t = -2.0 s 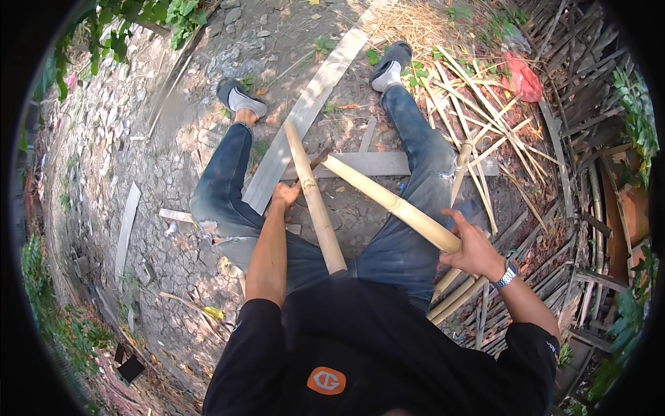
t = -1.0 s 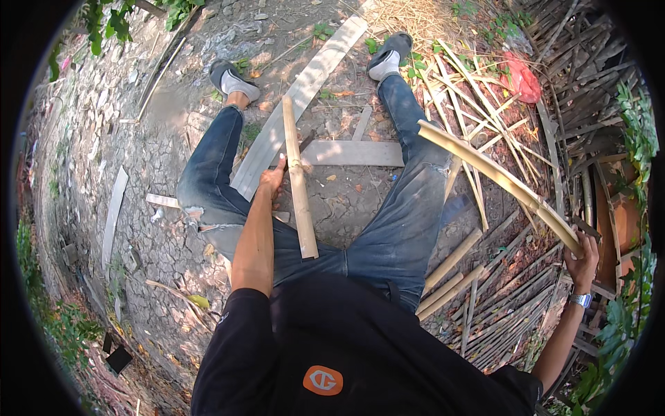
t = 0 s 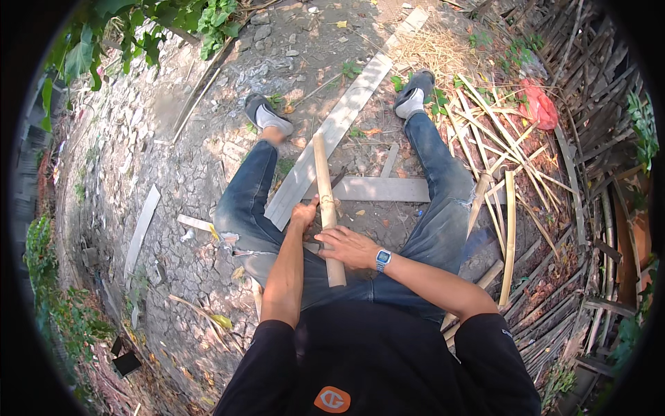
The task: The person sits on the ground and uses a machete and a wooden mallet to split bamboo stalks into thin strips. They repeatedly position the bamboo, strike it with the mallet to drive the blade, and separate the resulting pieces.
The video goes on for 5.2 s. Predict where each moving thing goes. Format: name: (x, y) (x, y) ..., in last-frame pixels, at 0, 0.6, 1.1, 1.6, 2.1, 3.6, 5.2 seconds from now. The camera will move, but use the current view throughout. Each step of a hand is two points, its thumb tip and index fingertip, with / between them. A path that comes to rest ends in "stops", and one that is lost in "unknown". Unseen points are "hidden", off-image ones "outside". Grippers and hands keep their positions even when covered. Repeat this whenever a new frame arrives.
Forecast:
machete with wooden handle: (315, 199) (304, 176) (281, 125) (372, 116) (388, 128) (378, 133) (350, 82)
thick round bamboo mallet: (478, 202) (478, 202) (478, 202) (478, 202) (478, 202) (478, 202) (604, 232)
wide split bamboo section: (327, 208) (415, 137) (392, 147) (382, 133) (380, 132) (371, 140) (366, 141)
left hand: (319, 195)/(312, 216) (296, 200)/(278, 213) (292, 152)/(288, 176) (353, 190)/(346, 196) (383, 187)/(367, 196) (380, 182)/(366, 184) (335, 136)/(331, 155)
right hand: (344, 258)/(320, 252) (445, 128)/(449, 116) (391, 134)/(403, 130) (378, 123)/(390, 116) (379, 132)/(380, 119) (370, 137)/(372, 120) (582, 211)/(584, 211)

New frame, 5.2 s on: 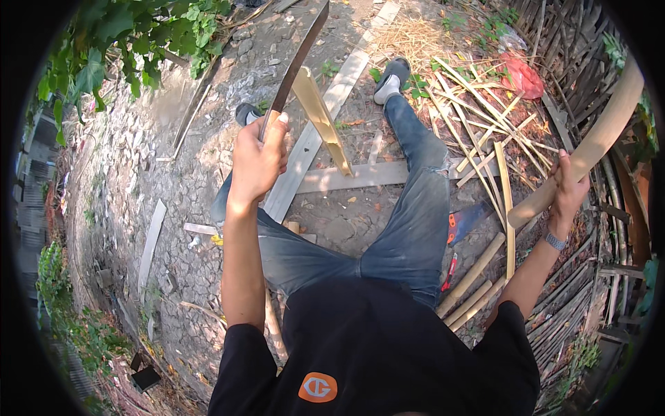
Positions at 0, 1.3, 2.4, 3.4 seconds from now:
machete with wooden handle: (291, 73) (283, 76) (287, 75) (302, 56)
thick round bamboo mallet: (582, 158) (606, 118) (564, 91) (549, 65)
wide split bamboo section: (322, 123) (302, 113) (301, 108) (316, 85)
left hand: (286, 118)/(287, 136) (274, 119)/(278, 135) (281, 111)/(282, 125) (296, 91)/(296, 111)
right hand: (562, 152)/(565, 153) (587, 184)/(599, 164) (546, 166)/(557, 148) (526, 57)/(547, 29)

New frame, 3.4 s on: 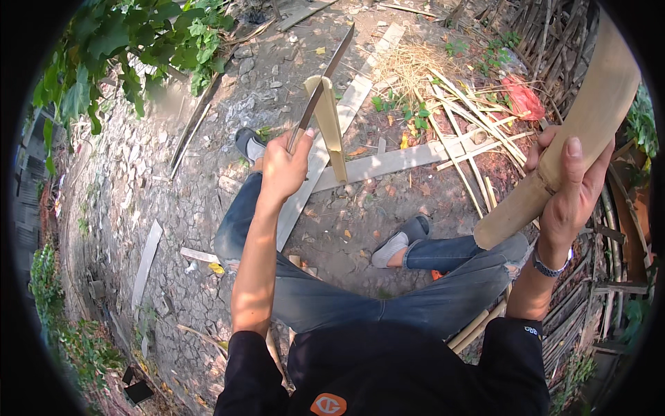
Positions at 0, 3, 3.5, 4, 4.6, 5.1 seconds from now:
machete with wooden handle: (317, 94) (338, 113) (330, 138) (337, 144) (345, 153) (345, 173)
thick round bamboo mallet: (577, 146) hidden (494, 94) (404, 157) (414, 133) (416, 143)
wide split bamboo section: (330, 127) (336, 97) (326, 101) (347, 98) (341, 94) (424, 157)
left hand: (309, 133)/(308, 153) (326, 132)/(318, 147) (331, 152)/(324, 162) (340, 154)/(332, 165) (342, 163)/(335, 172) (343, 186)/(334, 194)

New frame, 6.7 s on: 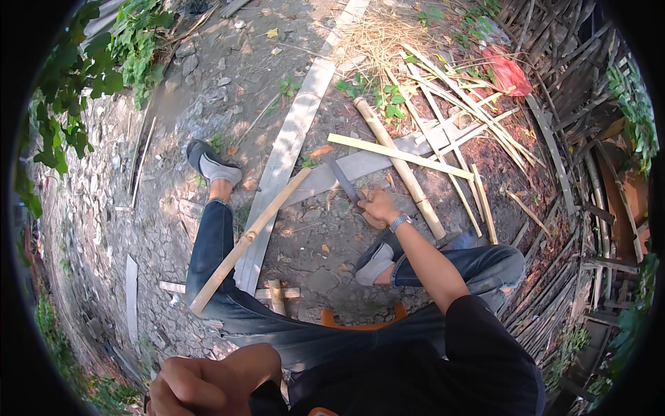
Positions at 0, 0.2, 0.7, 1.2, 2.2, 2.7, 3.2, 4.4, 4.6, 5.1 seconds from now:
machete with wooden handle: (349, 188) (343, 191) (343, 191) (343, 191) (343, 191) (343, 191) (343, 191) (367, 164) (366, 114) (280, 186)
wide split bamboo section: (400, 155) (400, 155) (388, 154) (355, 127) (429, 194) (376, 164) (309, 211) (274, 152) (277, 147) (276, 158)
narrow bamboo strip: (250, 237) (250, 237) (250, 237) (250, 237) (261, 134) (251, 176) (283, 267) stops
right hand: (365, 198)/(375, 186) (390, 175)/(400, 159) (400, 162)/(396, 153) (339, 169)/(332, 152) (391, 190)/(393, 179) (359, 209)/(358, 186) (311, 237)/(305, 220) (370, 188)/(370, 185) (377, 187)/(384, 155) (323, 258)/(322, 203)

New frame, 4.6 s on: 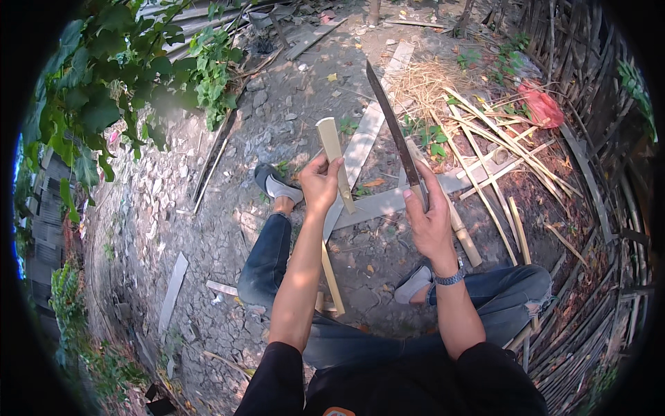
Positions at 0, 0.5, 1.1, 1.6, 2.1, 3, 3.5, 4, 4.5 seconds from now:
machete with wooden handle: (397, 137) (336, 168) (340, 172) (338, 173) (338, 173) (315, 176) (306, 192) (315, 179) (316, 180)
thick round bamboo mallet: (452, 211) (452, 211) (452, 211) (452, 211) (452, 211) (452, 211) (452, 211) (436, 192) (437, 118)
wide split bamboo section: (336, 161) (335, 166) (335, 167) (335, 169) (335, 168) (329, 183) (316, 186) (328, 181) (327, 180)
left hand: (339, 160)/(336, 154) (340, 171)/(341, 165) (340, 172)/(341, 168) (341, 170)/(340, 166) (341, 171)/(341, 167) (328, 243)/(355, 231) (317, 237)/(348, 242) (316, 235)/(351, 245) (314, 234)/(347, 249)
right hand: (407, 193)/(414, 171) (360, 231)/(363, 190) (358, 233)/(361, 191) (356, 234)/(360, 191) (354, 233)/(360, 190) (337, 238)/(339, 204) (401, 198)/(402, 185) (458, 250)/(471, 237) (459, 189)/(467, 186)

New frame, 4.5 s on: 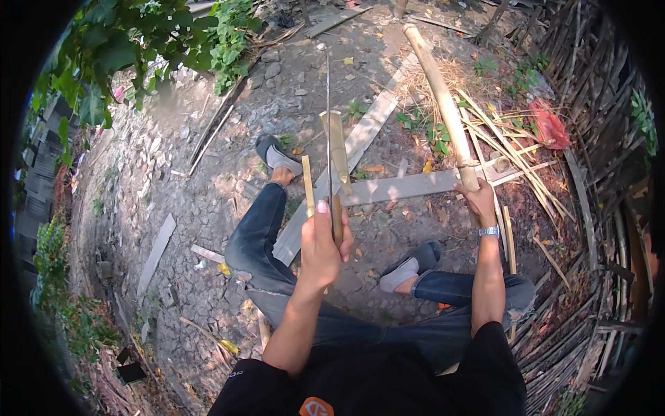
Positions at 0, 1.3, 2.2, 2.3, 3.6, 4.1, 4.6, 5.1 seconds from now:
machete with wooden handle: (329, 146) (325, 135) (343, 143) (340, 144) (352, 153) (332, 146) (336, 169) (350, 177)
thick round bamboo mallet: (450, 114) (447, 193) (433, 204) (438, 199) (401, 204) (590, 126) (436, 147) (398, 206)
wide split bamboo section: (339, 149) (339, 137) (355, 126) (352, 124) (358, 116) (342, 102) (339, 122) (371, 124)
left hand: (317, 200)/(347, 221) (302, 153)/(290, 169) (327, 159)/(310, 172) (325, 160)/(310, 172) (337, 163)/(324, 173) (319, 161)/(304, 173) (326, 182)/(316, 191) (344, 185)/(333, 193)
right hand: (460, 187)/(468, 186) (471, 284)/(476, 283) (454, 284)/(458, 279) (460, 274)/(464, 270) (427, 239)/(433, 228) (535, 140)/(539, 127) (424, 214)/(425, 214) (408, 246)/(412, 245)

